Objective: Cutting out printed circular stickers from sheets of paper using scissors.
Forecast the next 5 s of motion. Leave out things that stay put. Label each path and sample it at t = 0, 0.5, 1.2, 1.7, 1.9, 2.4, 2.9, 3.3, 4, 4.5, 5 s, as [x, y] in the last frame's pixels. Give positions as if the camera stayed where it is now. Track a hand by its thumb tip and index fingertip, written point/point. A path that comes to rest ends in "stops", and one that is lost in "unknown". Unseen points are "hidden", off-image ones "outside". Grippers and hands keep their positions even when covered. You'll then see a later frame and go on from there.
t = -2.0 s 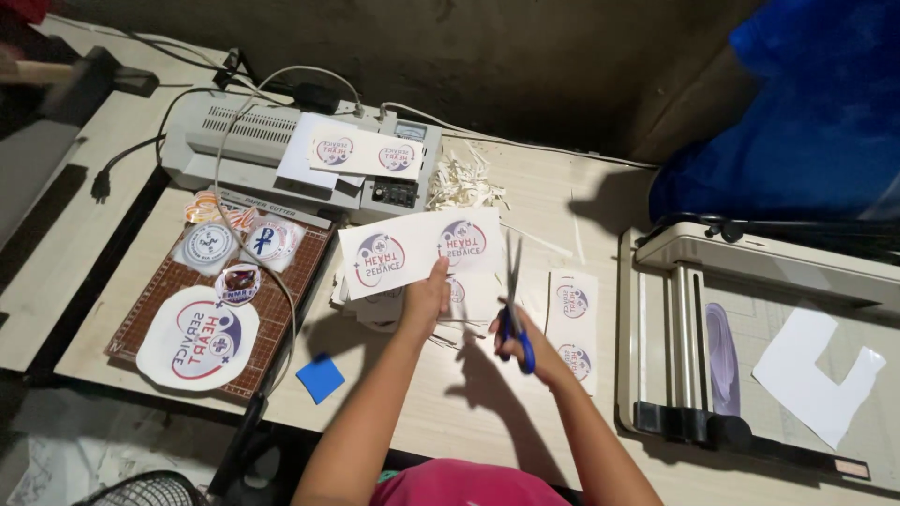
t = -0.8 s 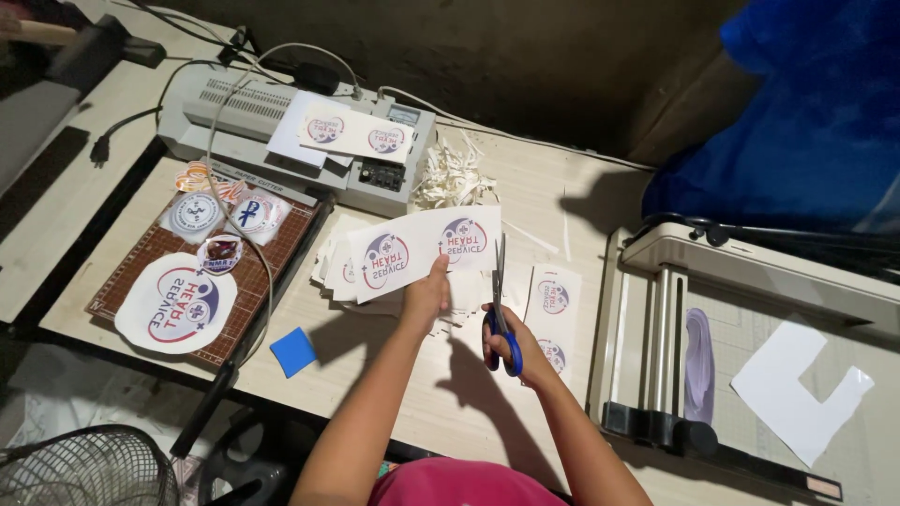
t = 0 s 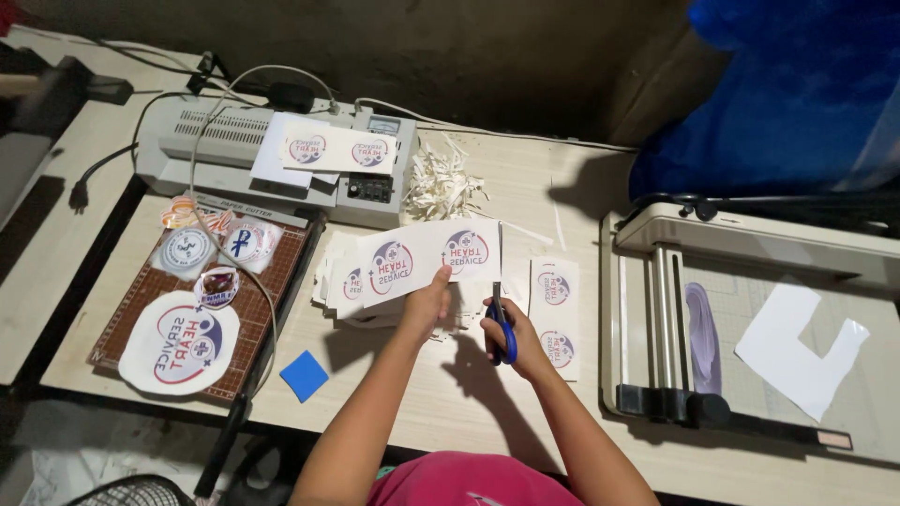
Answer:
blue-handled scissors: [499, 299] [494, 295] [511, 276] [479, 322] [476, 319] [478, 315] [491, 297] [504, 287] [518, 283] stops
paper strip with two heart logos: [429, 259] [424, 258] [470, 236] [451, 196] [450, 195] [452, 198] [466, 207] [480, 224] [491, 244] [495, 255] [492, 266]
left hand: [447, 268]/[452, 274] [444, 269]/[447, 277] [452, 258]/[454, 261] [431, 225]/[429, 239] [428, 224]/[428, 235] [432, 228]/[432, 232] [445, 234]/[449, 238] [458, 248]/[465, 246] [467, 265]/[473, 260] [471, 274]/[474, 270] [469, 284]/[473, 280]
right hand: [482, 320]/[484, 305] [479, 313]/[481, 304] [483, 303]/[498, 277] [468, 357]/[466, 321] [468, 355]/[463, 320] [459, 341]/[465, 323] [469, 316]/[474, 302] [482, 306]/[484, 289] [482, 304]/[492, 279] [493, 294]/[500, 271] [494, 291]/[499, 272]

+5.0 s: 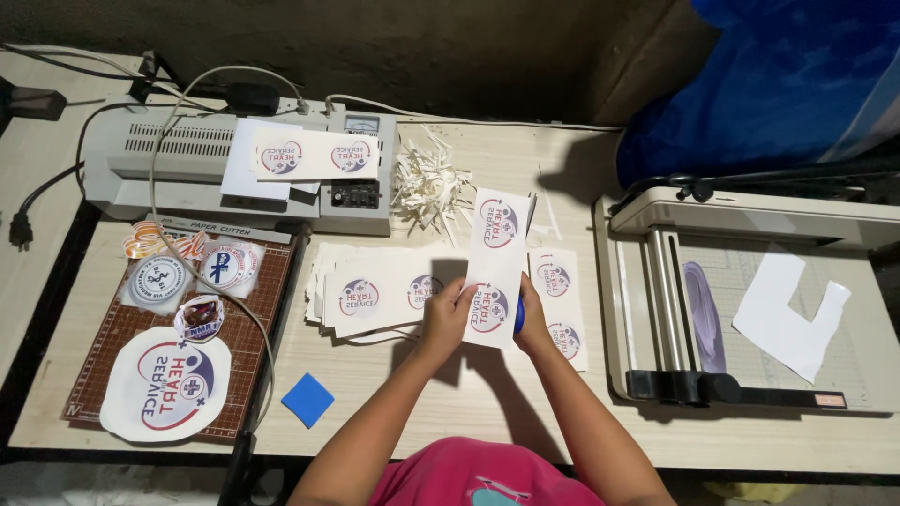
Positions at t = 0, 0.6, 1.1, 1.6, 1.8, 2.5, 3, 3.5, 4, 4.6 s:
blue-handled scissors: [525, 278] [543, 245] [555, 232] [508, 295] [507, 289] [511, 286] [512, 285] [554, 268] [582, 290] [544, 276]
paper strip with two heart logos: [495, 267] [470, 285] [443, 247] [413, 234] [422, 236] [436, 243] [444, 248] [508, 287] [558, 290] [554, 310]
left hand: [474, 288]/[477, 283] [442, 294]/[447, 285] [470, 288]/[483, 282] [451, 229]/[455, 230] [452, 229]/[458, 234] [459, 233]/[457, 275] [463, 241]/[463, 274] [494, 299]/[481, 309] [549, 313]/[540, 313] [385, 281]/[377, 272]
right hand: [497, 291]/[499, 270] [542, 255]/[521, 251] [523, 244]/[544, 221] [506, 335]/[492, 281] [504, 331]/[488, 277] [492, 311]/[495, 287] [492, 299]/[496, 282] [525, 291]/[545, 259] [566, 303]/[588, 286] [527, 292]/[547, 276]

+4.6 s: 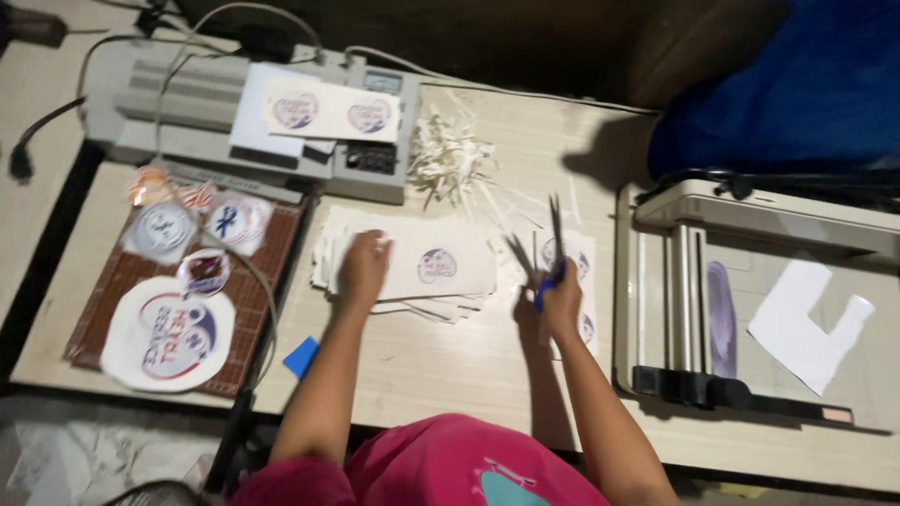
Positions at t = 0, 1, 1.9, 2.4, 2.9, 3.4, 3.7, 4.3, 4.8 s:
blue-handled scissors: [557, 259] [464, 245] [564, 210] [522, 247] [521, 251] [525, 249] [522, 254] [537, 236] [502, 303]
paper strip with two heart logos: [408, 264] [392, 266] [449, 191] [449, 173] [453, 178] [462, 200] [459, 209] [481, 223] [457, 162]
left hand: [393, 249]/[385, 239] [373, 267]/[335, 255] [458, 206]/[469, 225] [456, 183]/[468, 209] [461, 189]/[473, 229] [467, 210]/[475, 248] [465, 222]/[473, 255] [468, 231]/[457, 234] [436, 165]/[420, 183]
right hand: [538, 274]/[561, 259] [445, 246]/[443, 247] [538, 233]/[551, 203] [512, 286]/[505, 240] [502, 275]/[505, 253] [509, 272]/[509, 251] [506, 273]/[505, 255] [500, 267]/[515, 237] [502, 350]/[484, 292]

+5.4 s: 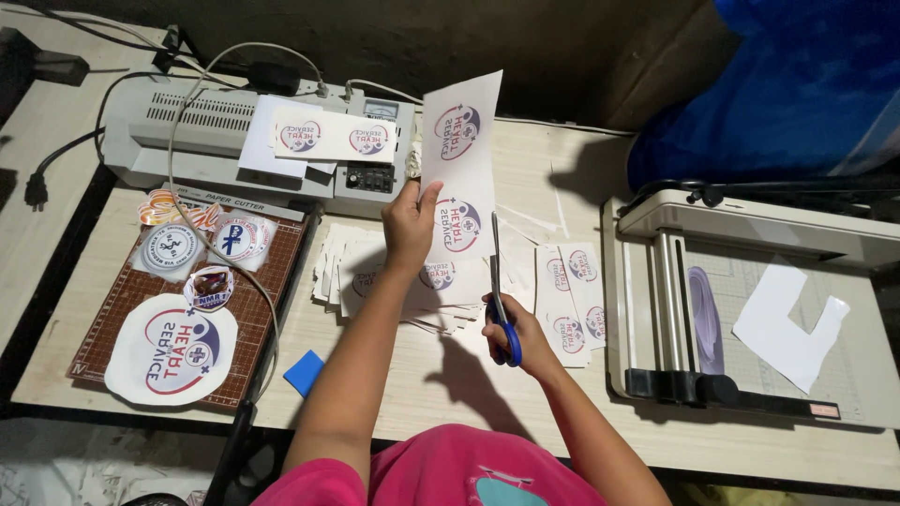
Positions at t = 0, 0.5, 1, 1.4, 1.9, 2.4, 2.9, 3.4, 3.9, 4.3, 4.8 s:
blue-handled scissors: [496, 298] [506, 286] [521, 279] [525, 274] [532, 270] [535, 264] [525, 287] [566, 245] [541, 249] [512, 283] [509, 286]
paper strip with two heart logos: [458, 176] [469, 185] [487, 207] [490, 215] [495, 228] [499, 248] [490, 260] [461, 280] [431, 220] [425, 216] [435, 220]
left hand: [439, 185]/[427, 201] [450, 196]/[437, 215] [464, 214]/[454, 233] [468, 221]/[471, 228] [476, 234]/[481, 235] [480, 250]/[480, 256] [472, 262]/[473, 263] [423, 254]/[441, 265] [465, 234]/[467, 241] [459, 225]/[463, 241] [462, 226]/[457, 259]
right hand: [481, 326]/[482, 304] [489, 309]/[488, 289] [496, 301]/[497, 275] [498, 302]/[498, 274] [504, 279]/[502, 263] [505, 279]/[509, 252] [498, 285]/[501, 267] [529, 269]/[544, 239] [521, 272]/[534, 240] [508, 325]/[495, 278] [492, 311]/[495, 288]

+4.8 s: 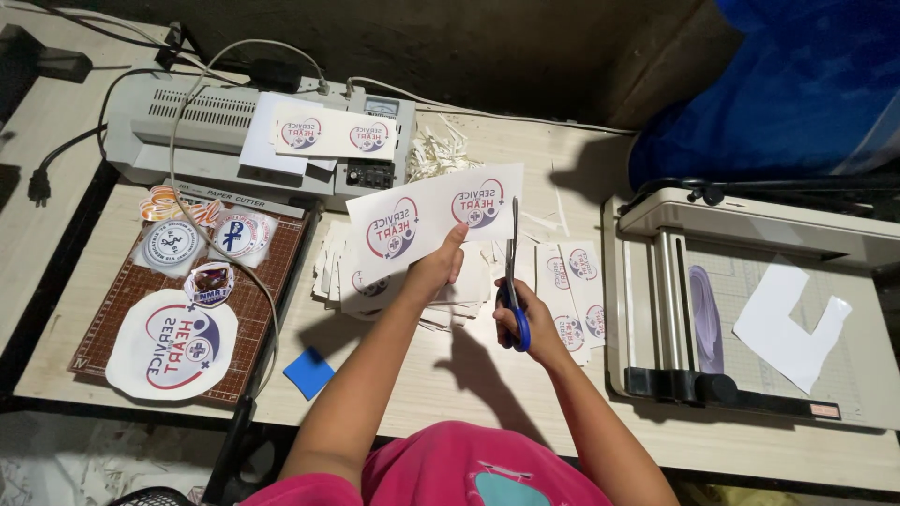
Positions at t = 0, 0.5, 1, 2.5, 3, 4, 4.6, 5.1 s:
blue-handled scissors: [510, 284] [516, 275] [513, 274] [495, 295] [504, 288] [531, 275] [535, 271] [529, 267]
paper strip with two heart logos: [436, 218] [444, 228] [439, 228] [470, 176] [481, 183] [501, 207] [503, 223] [498, 222]
left hand: [463, 224]/[458, 257] [472, 238]/[467, 267] [460, 255]/[448, 284] [446, 214]/[438, 227] [454, 221]/[449, 232] [481, 246]/[485, 247] [484, 260]/[487, 261] [472, 255]/[480, 255]
right hand: [492, 310]/[496, 286] [499, 300]/[501, 278] [507, 293]/[499, 283] [503, 329]/[478, 300] [492, 316]/[489, 297] [502, 294]/[503, 288] [502, 286]/[505, 264] [503, 288]/[506, 263]

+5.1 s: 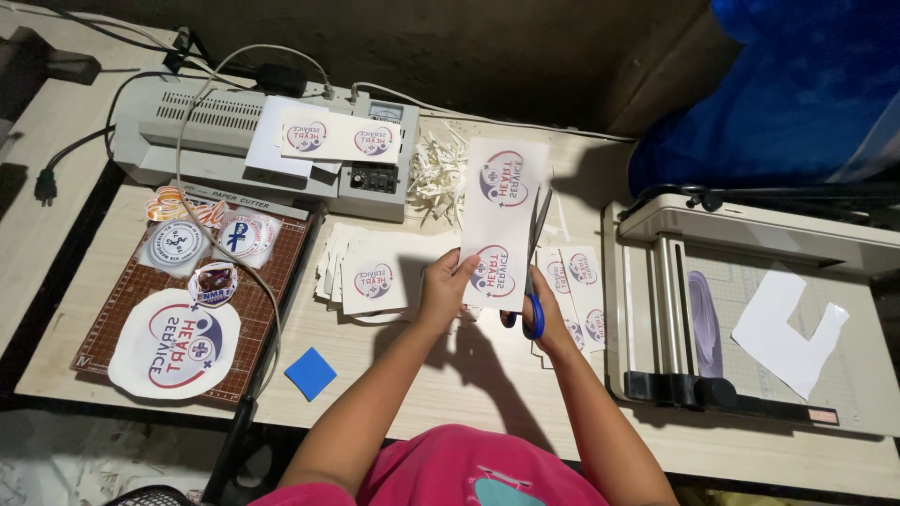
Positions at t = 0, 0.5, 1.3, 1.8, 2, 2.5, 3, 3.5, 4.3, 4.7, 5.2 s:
blue-handled scissors: [532, 270] [540, 262] [525, 281] [527, 281] [529, 281] [520, 284] [581, 288] [574, 280] [585, 298] [587, 300] [588, 305]
paper strip with two heart logos: [588, 295] [588, 295] [588, 295] [588, 295] [588, 295] [588, 295] [592, 281] [566, 298] hidden hidden hidden
paper strip with two heart logos: [501, 225] [505, 248] [498, 260] [497, 257] [498, 257] [488, 254] [489, 259] [493, 272] [552, 294] [555, 293] [554, 303]
left hand: [475, 258]/[482, 258] [485, 282]/[489, 282] [474, 290]/[479, 290] [474, 288]/[480, 289] [477, 287]/[483, 288] [469, 284]/[475, 283] [477, 287]/[482, 294] [486, 295]/[489, 303] [549, 311]/[535, 295] [559, 309]/[542, 302] [548, 313]/[536, 291]
right hand: [505, 291]/[508, 266] [513, 276]/[519, 248] [501, 285]/[501, 268] [502, 289]/[506, 266] [503, 286]/[508, 262] [508, 285]/[511, 267] [585, 309]/[597, 282] [578, 300]/[589, 278] [567, 311]/[595, 295] [567, 316]/[597, 301] [567, 322]/[592, 305]

